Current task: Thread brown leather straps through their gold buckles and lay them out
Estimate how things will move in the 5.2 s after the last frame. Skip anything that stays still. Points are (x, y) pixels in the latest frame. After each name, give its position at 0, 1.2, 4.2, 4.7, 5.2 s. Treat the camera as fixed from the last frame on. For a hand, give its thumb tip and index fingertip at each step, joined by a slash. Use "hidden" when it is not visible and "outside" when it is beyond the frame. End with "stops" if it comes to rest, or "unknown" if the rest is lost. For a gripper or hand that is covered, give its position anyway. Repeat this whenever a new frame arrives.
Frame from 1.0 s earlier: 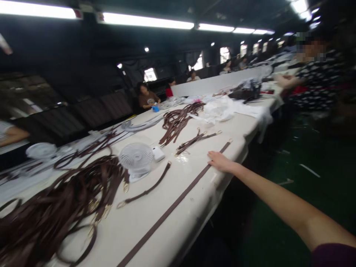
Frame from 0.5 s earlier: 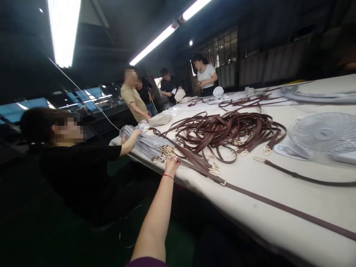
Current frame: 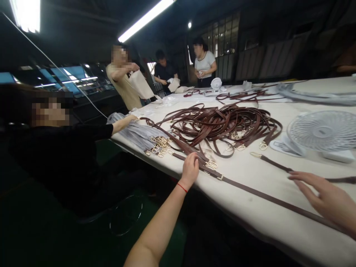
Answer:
brown leather strap with gold clasp: hidden hidden (235, 154) (260, 170) (288, 188)
right hand: (301, 186)/(293, 181) (247, 148)/(244, 148) outside outside/(320, 246) (313, 249)/(297, 232)

